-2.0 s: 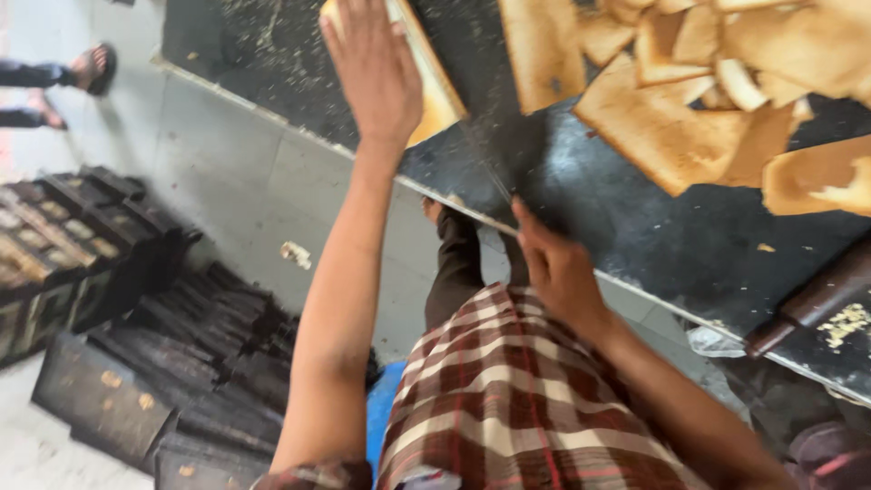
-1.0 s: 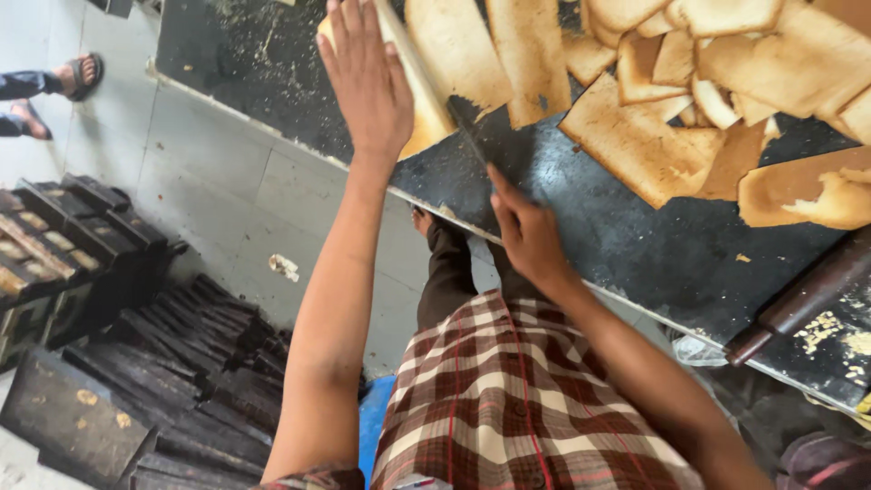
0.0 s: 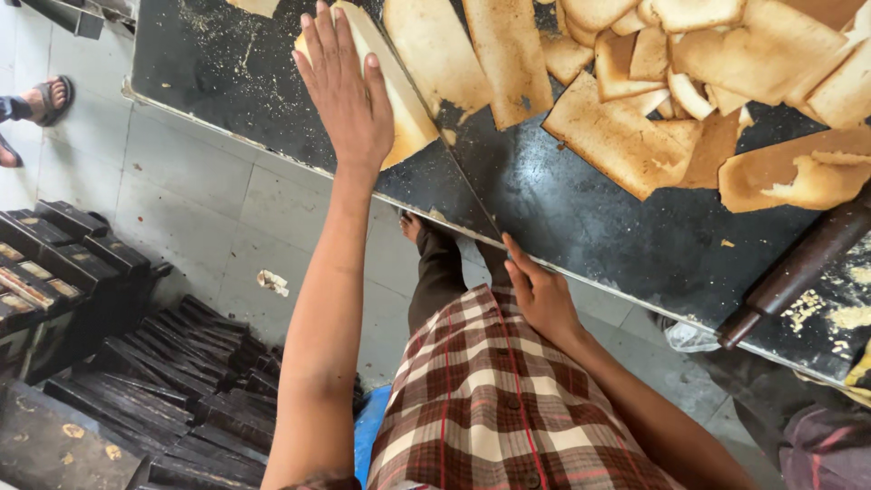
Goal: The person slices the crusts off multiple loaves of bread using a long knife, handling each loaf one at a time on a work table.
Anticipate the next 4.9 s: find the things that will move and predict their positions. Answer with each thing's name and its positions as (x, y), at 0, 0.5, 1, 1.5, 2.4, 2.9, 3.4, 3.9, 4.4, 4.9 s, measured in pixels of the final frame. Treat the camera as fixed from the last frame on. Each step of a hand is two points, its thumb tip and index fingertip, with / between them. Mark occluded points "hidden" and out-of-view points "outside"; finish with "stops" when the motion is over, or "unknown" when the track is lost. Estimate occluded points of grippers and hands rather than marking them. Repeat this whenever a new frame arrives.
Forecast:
long knife with blue handle: (438, 133) (480, 114) (389, 103) (404, 107) (381, 105) (373, 67) (395, 89) (397, 97) (398, 101) (472, 134)
pale partly trimmed bread loaf: (370, 87) (342, 113) (360, 79) (353, 75) (346, 74) (352, 67) (353, 67) (364, 84) (346, 75) (300, 94)
pale bread crust slice: (438, 57) (484, 34) (457, 26) (457, 26) (457, 26) (457, 26) (457, 26) (457, 26) (457, 26) (434, 21)
long golden crust slice: (509, 61) (524, 59) (475, 50) stops
left hand: (365, 60)/(333, 13) (333, 116)/(284, 100) (347, 62)/(311, 18) (341, 55)/(306, 16) (339, 47)/(306, 3) (346, 39)/outside (348, 35)/outside (345, 37)/(331, 20) (341, 37)/(320, 2) (260, 91)/(231, 45)
right hand: (508, 265)/(507, 234) (525, 257)/(530, 222) (481, 234)/(468, 202) (490, 223)/(470, 193) (453, 226)/(451, 188) (453, 210)/(447, 171) (464, 209)/(459, 171) (446, 178)/(441, 149) (452, 198)/(449, 170) (516, 230)/(518, 200)

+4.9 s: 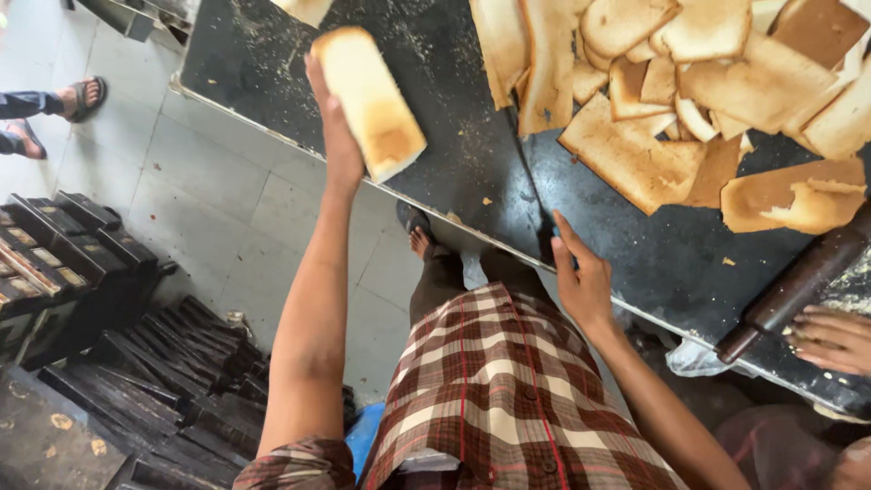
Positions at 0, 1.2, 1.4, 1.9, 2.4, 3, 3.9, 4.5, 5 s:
long knife with blue handle: (521, 150) (421, 80) (409, 49) (462, 134) (435, 58) (489, 132) (470, 124) (446, 118) (441, 73)
pale partly trimmed bread loaf: (367, 103) (392, 115) (390, 124) (383, 118) (389, 123) (388, 121) (387, 126) (391, 113) (392, 116)
pale bread crust slice: (501, 46) (483, 38) stops
left hand: (334, 97)/(313, 55) (400, 97)/(396, 44) (404, 107)/(403, 44) (409, 102)/(394, 70) (408, 99)/(397, 66) (442, 120)/(397, 75) (448, 125)/(412, 78) (428, 114)/(408, 50) (424, 106)/(411, 52)
right hand: (558, 241)/(560, 214) (500, 196)/(499, 165) (495, 158)/(494, 129) (551, 247)/(550, 216) (517, 140)/(513, 115) (586, 224)/(583, 193) (566, 216)/(561, 188) (527, 231)/(526, 202) (484, 186)/(489, 160)

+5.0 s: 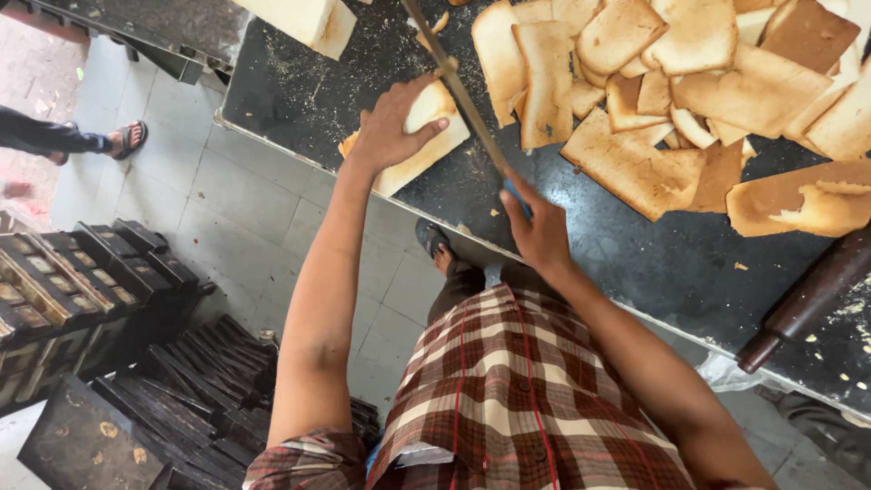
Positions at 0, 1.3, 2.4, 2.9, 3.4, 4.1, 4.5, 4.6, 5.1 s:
long knife with blue handle: (460, 93) (464, 127) (466, 85) (464, 108) (456, 65) (493, 118) (535, 51) (540, 43) (548, 2)
pale partly trimmed bread loaf: (412, 136) (452, 108) (448, 96) (442, 86) (446, 88) (441, 91) (440, 95) (442, 108) (258, 85)
left hand: (443, 125)/(429, 75) (467, 146)/(420, 75) (461, 128)/(418, 68) (455, 120)/(407, 65) (453, 124)/(406, 72) (452, 121)/(406, 72) (449, 128)/(406, 71) (449, 118)/(405, 68) (274, 81)/(229, 95)
right hand: (506, 199)/(509, 174) (539, 248)/(536, 222) (531, 185)/(527, 159) (547, 204)/(541, 178) (543, 165)/(538, 141) (577, 189)/(570, 164) (599, 127)/(595, 101) (603, 120)/(591, 96) (580, 125)/(577, 93)

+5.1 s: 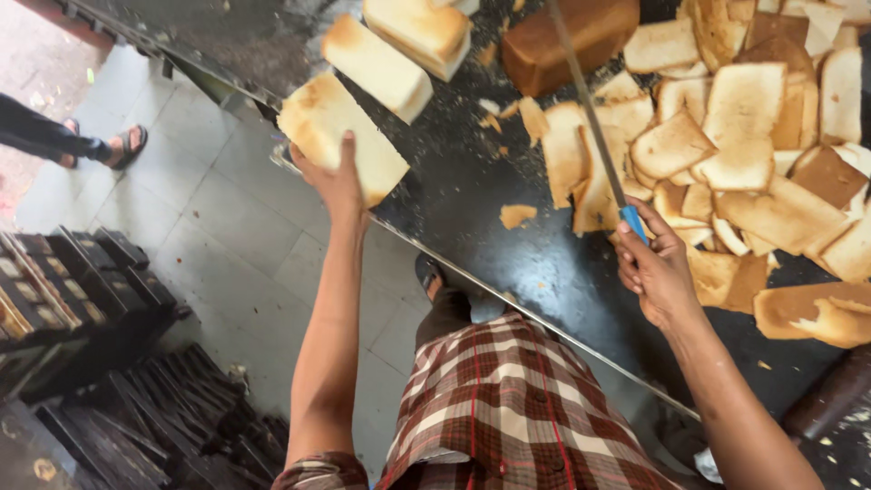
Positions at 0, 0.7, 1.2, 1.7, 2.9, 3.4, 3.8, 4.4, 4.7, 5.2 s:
long knife with blue handle: (591, 116) (554, 132) (518, 131) (526, 136) (526, 136) (526, 136) (520, 104) (689, 221) (685, 235) (629, 236)
pale partly trimmed bread loaf: (343, 139) (313, 89) (312, 90) (300, 84) (383, 5) stops
brown crusted bread loaf: (569, 41) (569, 41) (569, 41) (569, 41) (569, 41) (569, 41) (569, 41) (569, 41) (569, 41) (592, 51)
pile of bread crusts: (721, 163) (721, 163) (721, 163) (721, 163) (721, 163) (721, 163) (721, 163) (710, 182) (718, 170) (721, 198)
left hand: (355, 138)/(309, 140) (383, 136)/(309, 107) (364, 137)/(305, 122) (339, 121)/(301, 106) (389, 41)/(381, 39) (403, 84)/(398, 72) (466, 59)/(465, 44) (646, 203)/(655, 128) (725, 191)/(739, 119) (601, 48)/outside
right hand: (619, 228)/(617, 200) (528, 235)/(539, 210) (455, 180)/(469, 148) (434, 29)/(469, 5) outside outside (529, 153)/(547, 134) (626, 329)/(661, 315) (616, 326)/(649, 317) (584, 302)/(615, 285)

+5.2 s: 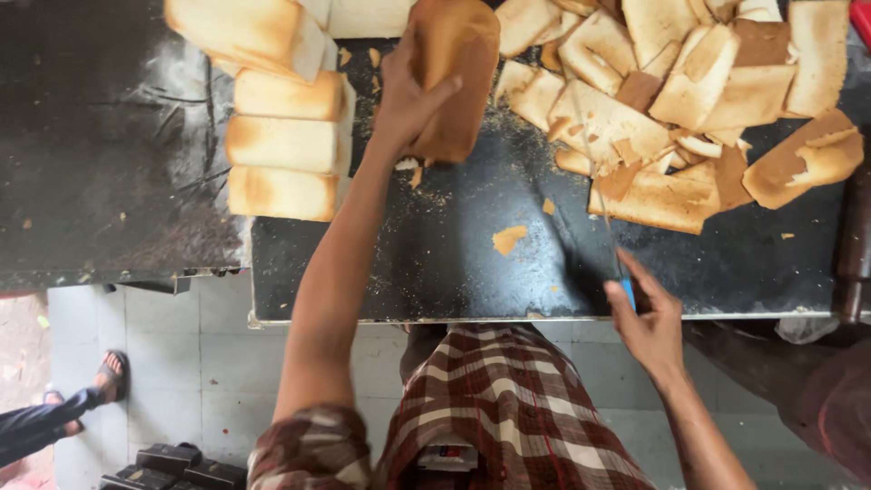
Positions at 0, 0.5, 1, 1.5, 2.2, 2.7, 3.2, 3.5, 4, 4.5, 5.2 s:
long knife with blue handle: (596, 184) (488, 234) (491, 236) (480, 242) (492, 208) (447, 170) (499, 175) (497, 177) (563, 184) (462, 167) (442, 150)
brown crusted bread loaf: (449, 79) (261, 259) (254, 251) (245, 264) (229, 362) (204, 347) (311, 262) (421, 184) (463, 181) (419, 170) (418, 158)
small crust scrap: (509, 240) (509, 240) (509, 240) (509, 229) (541, 182) stops
left hand: (455, 82)/(403, 17) (237, 301)/(236, 253) (228, 296)/(246, 256) (229, 322)/(232, 267) (223, 411)/(192, 359) (179, 400)/(150, 350) (282, 285)/(275, 245) (439, 244)/(405, 187) (487, 202)/(445, 147) (433, 155)/(397, 120) (424, 130)/(406, 94)
right hand: (608, 287)/(621, 253) (566, 305)/(570, 293) (531, 264)/(531, 252) (522, 263)/(505, 244) (487, 235)/(484, 212) (430, 189)/(433, 172) (492, 213)/(492, 191) (511, 235)/(522, 205) (572, 255)/(585, 256) (510, 273)/(504, 223) (512, 263)/(490, 206)

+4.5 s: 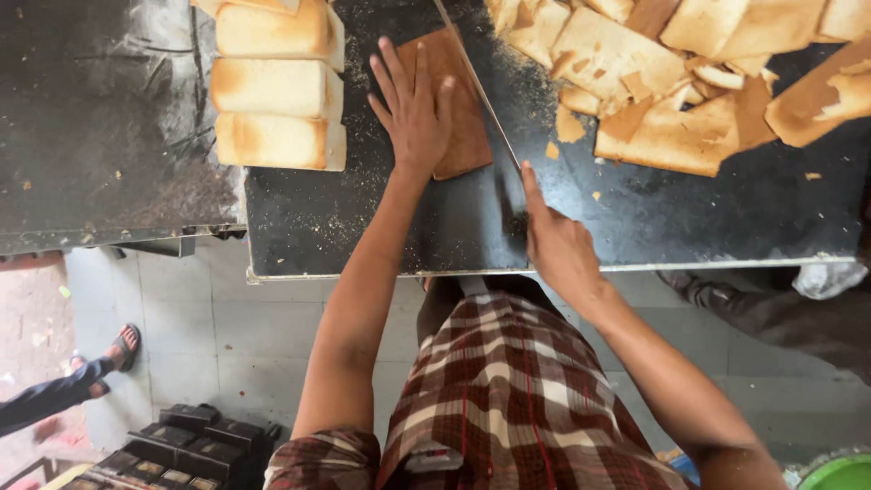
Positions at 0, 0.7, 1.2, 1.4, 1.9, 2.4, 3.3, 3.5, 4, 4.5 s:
long knife with blue handle: (490, 109) (476, 75) (484, 85) (485, 86) (481, 76) (481, 91) (490, 108) (476, 80) (485, 110) (540, 108)
brown crusted bread loaf: (442, 106) (445, 87) (443, 81) (444, 79) (444, 80) (441, 82) (438, 80) (442, 77) (443, 78) (424, 98)
rectangular golden crust slice: hidden hidden hidden hidden hidden hidden hidden hidden (495, 49) (546, 43)
left hand: (460, 85)/(421, 39) (452, 54)/(434, 8) (447, 51)/(430, 7) (447, 51)/(432, 4) (447, 48)/(432, 3) (447, 49)/(432, 6) (447, 47)/(432, 8) (451, 51)/(433, 7) (450, 50)/(433, 4) (429, 86)/(384, 41)
right hand: (534, 224)/(534, 167) (538, 214)/(520, 147) (558, 228)/(535, 164) (561, 227)/(535, 163) (546, 206)/(530, 152) (535, 210)/(533, 169) (531, 201)/(528, 160) (524, 188)/(521, 146) (539, 222)/(538, 181) (577, 206)/(581, 165)

